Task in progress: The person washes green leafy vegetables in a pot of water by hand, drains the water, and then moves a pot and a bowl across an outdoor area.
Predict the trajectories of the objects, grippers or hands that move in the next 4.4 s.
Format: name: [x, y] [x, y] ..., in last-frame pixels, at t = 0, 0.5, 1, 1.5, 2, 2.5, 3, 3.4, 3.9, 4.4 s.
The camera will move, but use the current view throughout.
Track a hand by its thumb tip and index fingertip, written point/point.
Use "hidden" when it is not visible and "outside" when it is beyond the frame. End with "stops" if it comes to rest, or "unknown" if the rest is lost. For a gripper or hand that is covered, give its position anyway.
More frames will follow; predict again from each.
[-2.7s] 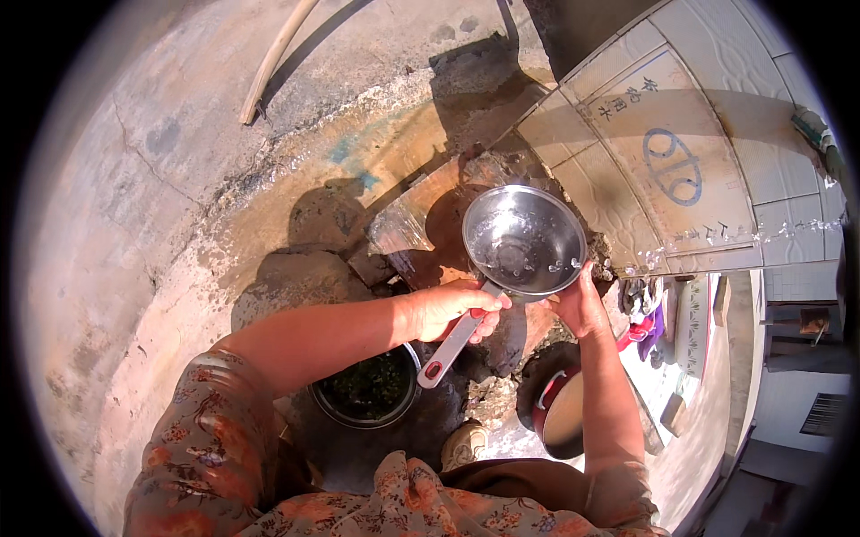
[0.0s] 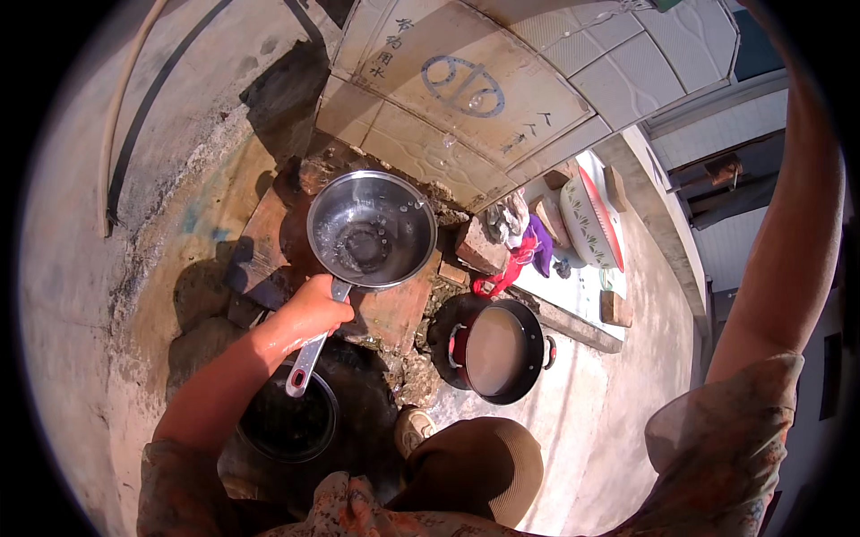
steel saucepan with long handle: [371, 230] [362, 238] [294, 170] [186, 173] [163, 225] [134, 257] [155, 218] [139, 234] [148, 222] [153, 174]
red-rimmed floral basin: [591, 220] [591, 220] [591, 220] [591, 220] [599, 220] [604, 236] [507, 306] [380, 297] [371, 264] [345, 263]
left hand: [349, 313]/[347, 308] [344, 309]/[342, 302] [261, 243]/[256, 232] [191, 236]/[187, 229] [172, 293]/[168, 285] [149, 324]/[147, 320] [170, 272]/[170, 271] [159, 280]/[160, 283] [169, 262]/[167, 272] [191, 198]/[201, 208]

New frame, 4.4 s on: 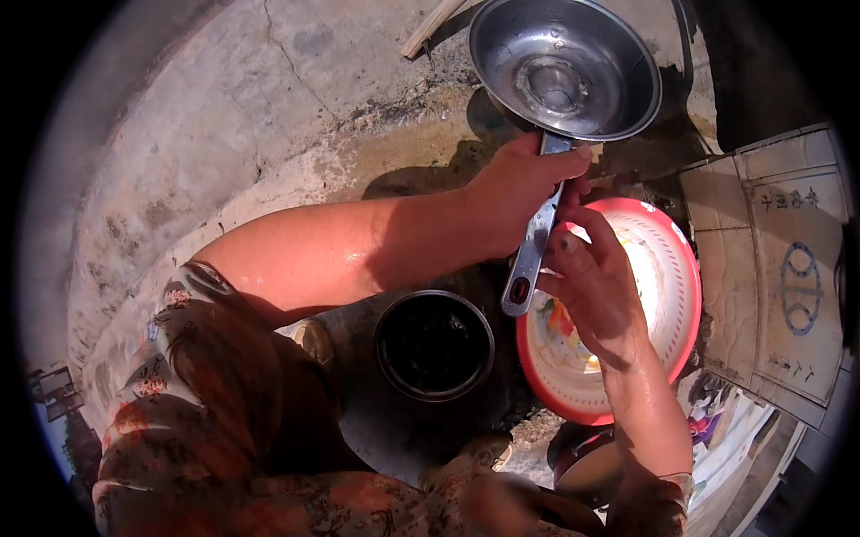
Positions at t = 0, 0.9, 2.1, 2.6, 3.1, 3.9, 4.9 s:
steel saucepan with long handle: [564, 70] [533, 98] [495, 71] outside [597, 72] [496, 149] outside
steel bowl of leafy greens: [434, 345] [434, 345] [434, 345] [434, 345] [431, 346] [312, 317] outside
left hand: [591, 140]/[585, 156] [476, 162]/[484, 167] [410, 58]/[398, 42] [385, 163]/[403, 157] [404, 326]/[422, 325] [246, 309]/[260, 297] [170, 474]/[195, 490]
right hand: [574, 243]/[562, 212] [558, 249]/[554, 236] [539, 242]/[549, 207] [610, 211]/[627, 180] [620, 229]/[611, 202] [516, 428]/[515, 369] outside

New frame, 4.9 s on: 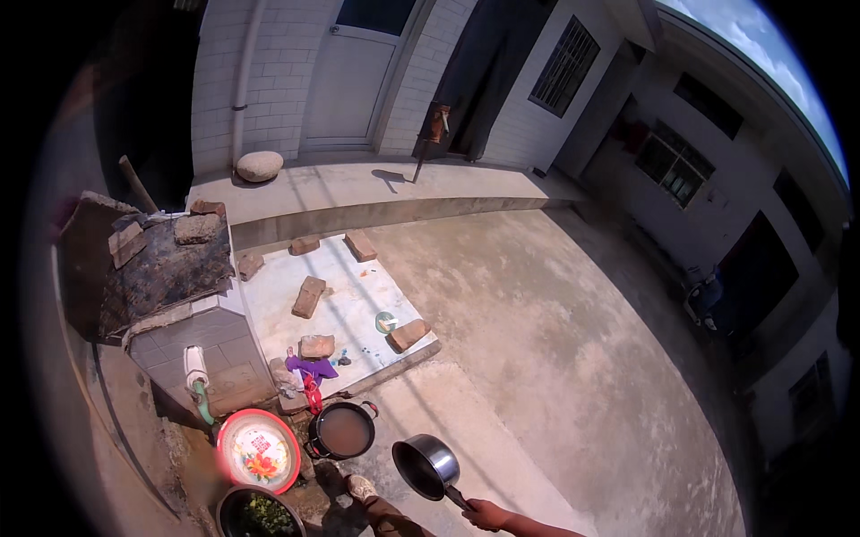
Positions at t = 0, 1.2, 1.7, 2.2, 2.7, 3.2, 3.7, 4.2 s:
steel saucepan with long handle: [426, 466] [595, 442] [614, 372] [623, 319] [606, 263] [590, 221] [548, 178] [513, 148]
steel bowl of leafy greens: [259, 517] [444, 395] [494, 308] [488, 333] [504, 251] [503, 240] [488, 177] [484, 153]
left hand: outside [436, 406]/[434, 401] [480, 346]/[477, 345] [474, 364]/[469, 362] [496, 280]/[491, 279] [497, 261]/[492, 264] [485, 196]/[480, 196] [483, 170]/[481, 171]
right hand: [462, 515]/[467, 516] [602, 470]/[602, 476] [601, 371]/[601, 377] [623, 330]/[625, 335] [575, 272]/[576, 277] [558, 224]/[559, 228] [542, 195]/[543, 198] [526, 158]/[527, 159]

